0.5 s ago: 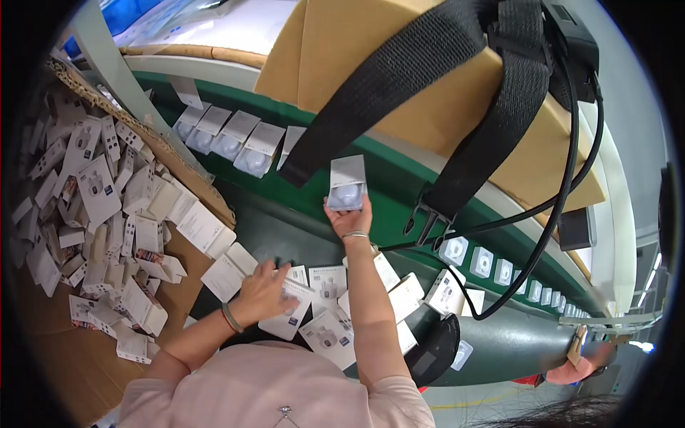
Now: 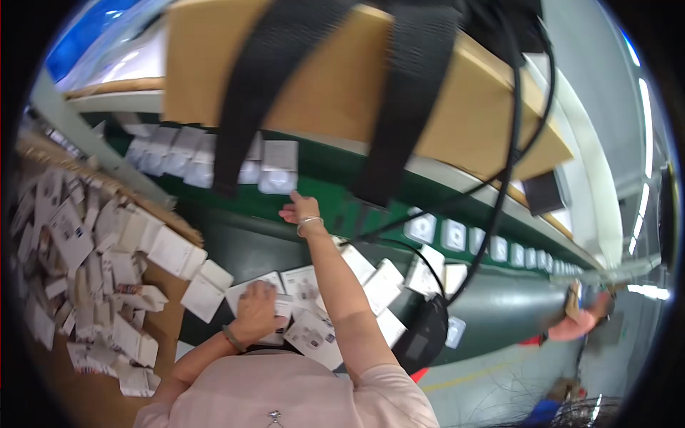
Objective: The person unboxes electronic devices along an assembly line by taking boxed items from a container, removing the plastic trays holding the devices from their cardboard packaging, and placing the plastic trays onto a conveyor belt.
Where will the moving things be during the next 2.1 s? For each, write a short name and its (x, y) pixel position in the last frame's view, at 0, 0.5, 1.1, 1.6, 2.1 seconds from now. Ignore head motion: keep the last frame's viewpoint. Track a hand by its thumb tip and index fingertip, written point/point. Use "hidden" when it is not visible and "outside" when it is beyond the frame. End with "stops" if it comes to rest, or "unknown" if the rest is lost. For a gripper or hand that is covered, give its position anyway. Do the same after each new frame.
white printed earbud box: (255, 296) (262, 273) (278, 239) (282, 255) (283, 263)
clear plastic device tray: (421, 226) (416, 220) (328, 267) (327, 288) (313, 298)
left hand: (285, 320)/(274, 292) (247, 260)/(238, 236) (253, 227)/(258, 216) (261, 254)/(267, 238) (271, 248)/(280, 237)
right hand: (298, 191)/(295, 197) (396, 223)/(428, 214) (349, 258)/(329, 252) (343, 279)/(334, 254) (338, 263)/(305, 269)

